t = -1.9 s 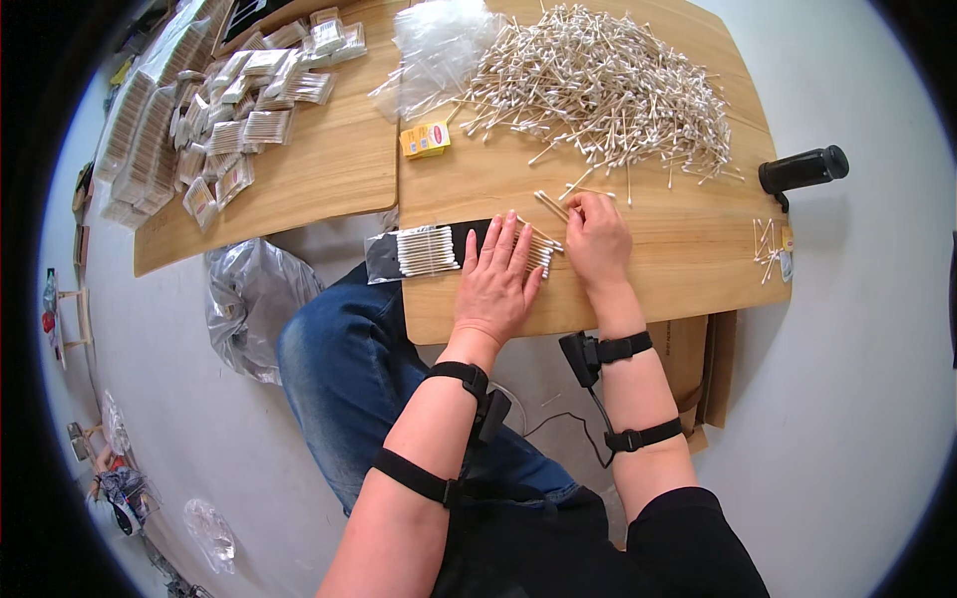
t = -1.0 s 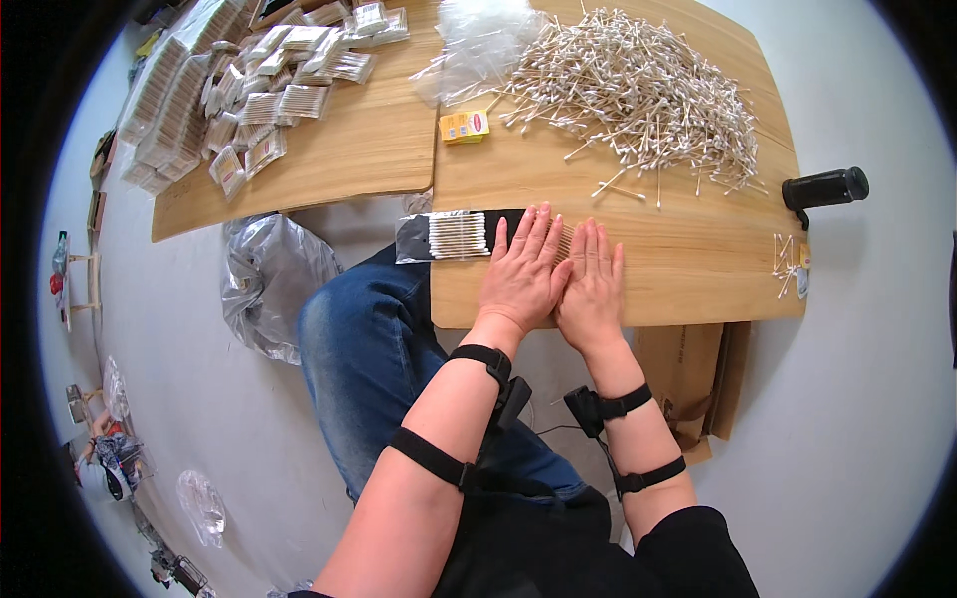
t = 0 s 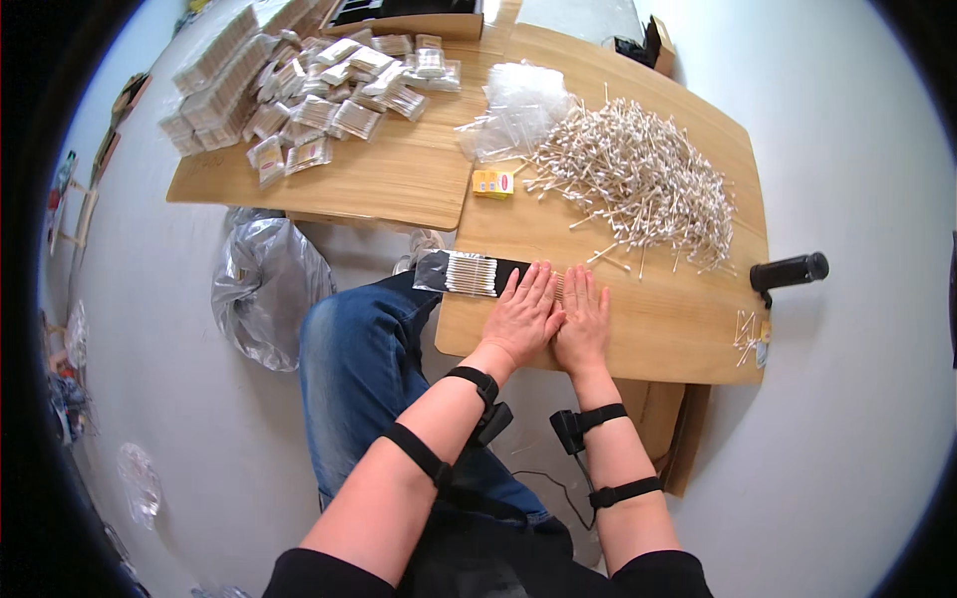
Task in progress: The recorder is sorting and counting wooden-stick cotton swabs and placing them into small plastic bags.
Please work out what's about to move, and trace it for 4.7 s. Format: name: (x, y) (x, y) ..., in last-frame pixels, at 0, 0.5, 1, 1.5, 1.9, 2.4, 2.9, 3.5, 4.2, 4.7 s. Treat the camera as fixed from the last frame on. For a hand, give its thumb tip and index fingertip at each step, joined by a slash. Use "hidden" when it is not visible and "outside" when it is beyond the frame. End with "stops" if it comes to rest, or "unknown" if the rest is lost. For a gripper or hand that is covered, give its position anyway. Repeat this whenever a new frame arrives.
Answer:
row of cotton swabs: (558, 289) (560, 285) (561, 286) (563, 287) (565, 288) (565, 288) (565, 288) (562, 283) (537, 281) (518, 280)
clear plastic bag with cotton swabs: (461, 274) (471, 272) (487, 274) stops
yellow paper label: hidden hidden (506, 181) (517, 180) (527, 212) (493, 273) (476, 273) stops
left hand: (560, 314)/(552, 274) (443, 254)/(432, 237) (452, 251)/(436, 238) (454, 253)/(440, 242) (460, 251)/(441, 238) (477, 259)/(449, 237) (475, 261)/(450, 232) (471, 253)/(449, 237) (469, 254)/(456, 236) (468, 256)/(456, 239)
right hand: (554, 304)/(570, 270) (576, 296)/(593, 269) (527, 180)/(553, 192) (534, 183)/(551, 192) (552, 200)/(549, 212) (513, 266)/(526, 261) (498, 265)/(506, 258) (559, 298)/(584, 259) unknown

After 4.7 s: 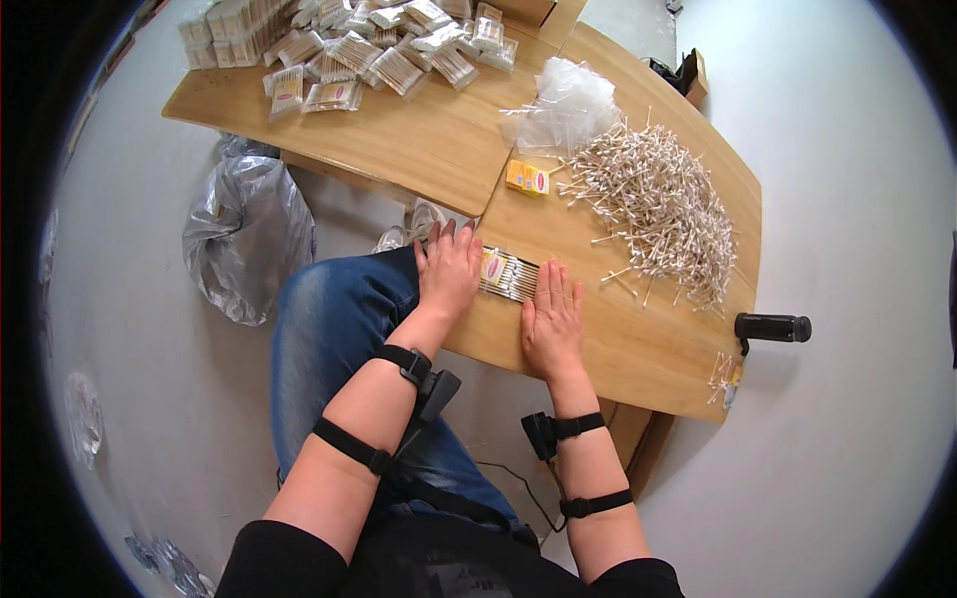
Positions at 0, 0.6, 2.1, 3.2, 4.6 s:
row of cotton swabs: (526, 281) hidden (523, 280) (520, 275) (501, 273)
left hand: (478, 245)/(468, 223) (481, 242)/(472, 220) (469, 238)/(467, 225) (473, 238)/(467, 216) (443, 229)/(435, 244)

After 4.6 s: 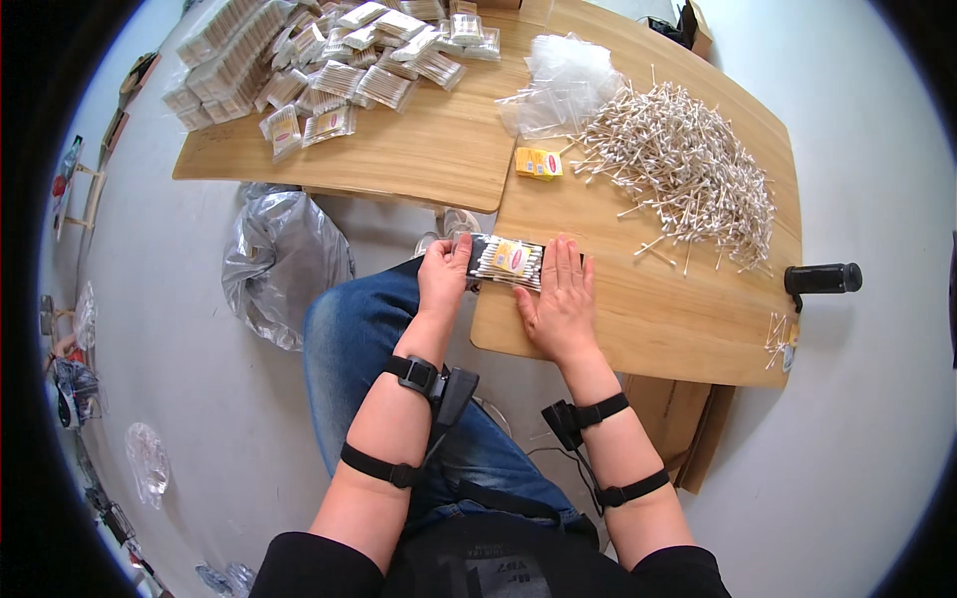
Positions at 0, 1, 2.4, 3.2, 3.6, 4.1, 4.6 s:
flat black strip: (544, 266) (555, 263) (557, 262) (557, 265) (558, 263) (563, 263) (560, 272)
left hand: (465, 231)/(463, 247) (460, 245)/(468, 266) (476, 247)/(478, 259) (480, 235)/(468, 241) (487, 238)/(471, 240) (482, 239)/(460, 235) (523, 294)/(539, 271)
right hand: (518, 289)/(555, 241) (515, 298)/(548, 252) (511, 299)/(547, 255) (511, 286)/(552, 242) (509, 295)/(547, 250) (504, 300)/(538, 253) (609, 302)/(645, 276)

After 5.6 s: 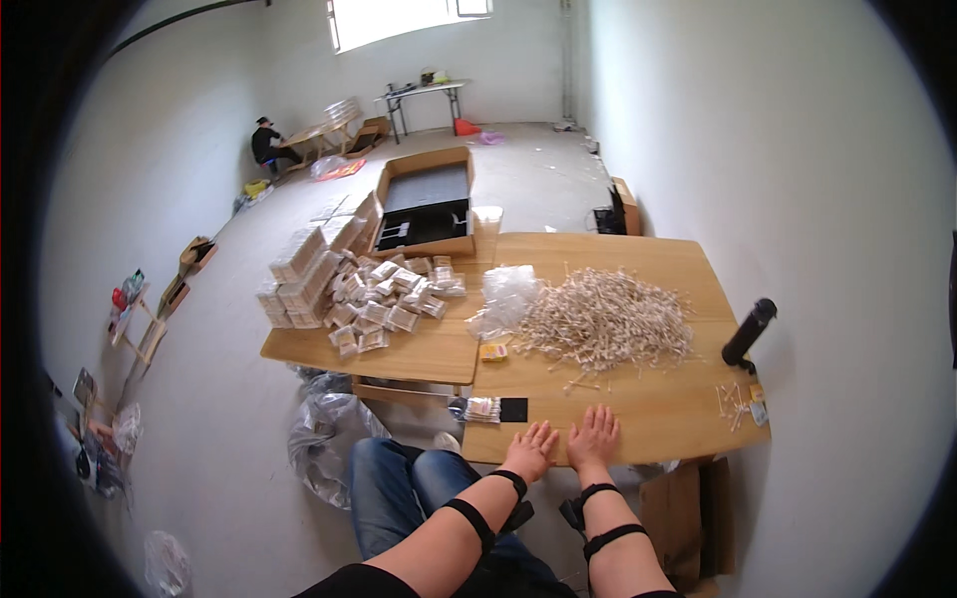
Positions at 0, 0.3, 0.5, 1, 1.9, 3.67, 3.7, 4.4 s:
heap of loose cotton swabs: (603, 317) (603, 317) (603, 317) (603, 317) (603, 317) (626, 324) (627, 324) (642, 331)
left hand: (554, 464)/(555, 432) (563, 464)/(568, 436) (567, 457)/(567, 447) (578, 443)/(582, 422) (567, 439)/(565, 414) stops
right hand: (572, 427)/(592, 407) (586, 431)/(605, 410) (592, 437)/(609, 416) (595, 438)/(608, 417) (584, 438)/(599, 416) (560, 333)/(562, 323) (563, 336)/(565, 326) (562, 293)/(572, 280)

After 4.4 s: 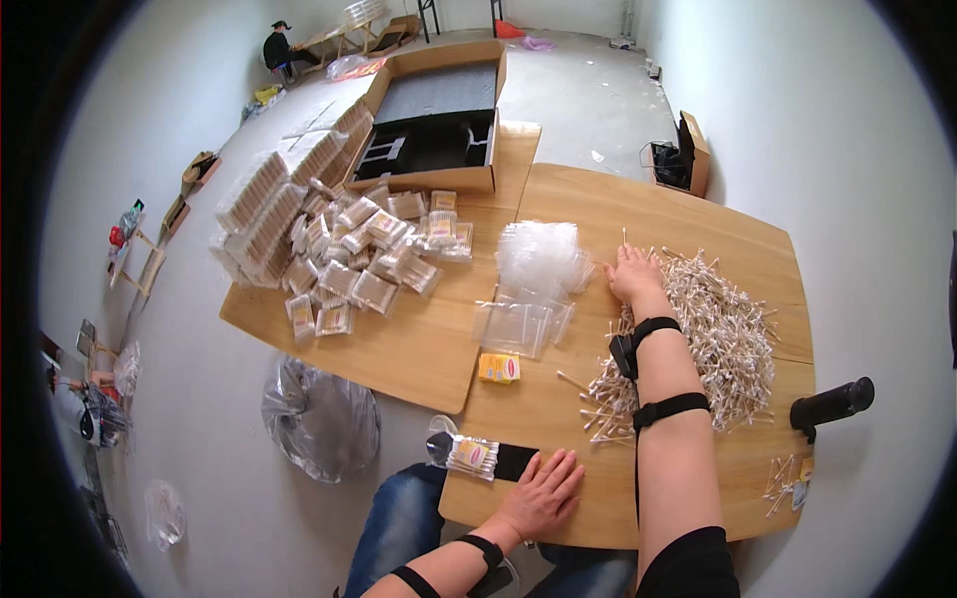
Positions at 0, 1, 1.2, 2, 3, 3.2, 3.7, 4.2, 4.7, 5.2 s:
heap of loose cotton swabs: (700, 341) (694, 348) (692, 345) (693, 357) (688, 363) stops
small bunch of cotton swabs: hidden hidden hidden hidden (593, 461) (598, 468) (598, 471) (583, 478) stops
left hand: (575, 499)/(580, 466) (573, 488)/(576, 456) (573, 490)/(576, 458) (572, 483)/(576, 450) (579, 477)/(586, 449) (580, 482)/(591, 454) (574, 479)/(582, 463) (565, 473)/(564, 467) stops
right hand: (605, 267)/(621, 248) (561, 337)/(575, 302) (574, 336)/(583, 306) (582, 427)/(593, 390) (587, 479)/(605, 455) (602, 480)/(617, 460) (611, 473)/(617, 455) (606, 465)/(611, 460) (610, 471)/(612, 470) (599, 478)/(600, 475)

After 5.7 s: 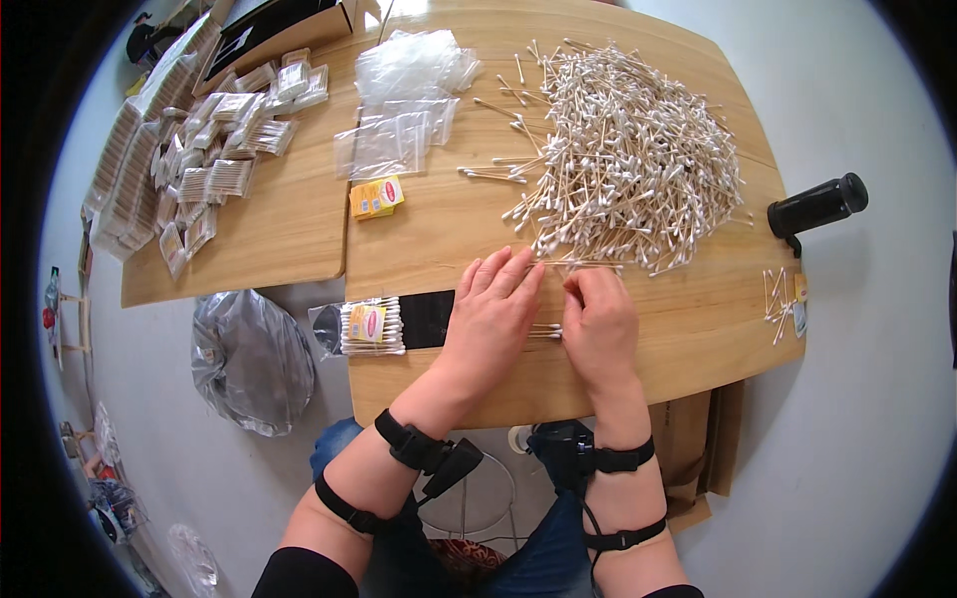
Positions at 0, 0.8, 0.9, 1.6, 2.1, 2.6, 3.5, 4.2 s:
small bunch of cotton swabs: (538, 330) (538, 330) (538, 330) (538, 330) (537, 321) (539, 323) (528, 321) (521, 321)
left hand: (528, 303)/(540, 264) (524, 292)/(520, 283) (517, 295)/(514, 290) (507, 287)/(506, 280) (513, 310)/(520, 306) (513, 312)/(507, 309) (491, 309)/(510, 291) (484, 295)/(491, 261)
right hand: (569, 294)/(568, 288) (596, 286)/(594, 276) (611, 285)/(610, 277) (588, 294)/(582, 288) (572, 308)/(563, 302) (606, 288)/(607, 280) (553, 294)/(548, 283) (561, 299)/(560, 285)

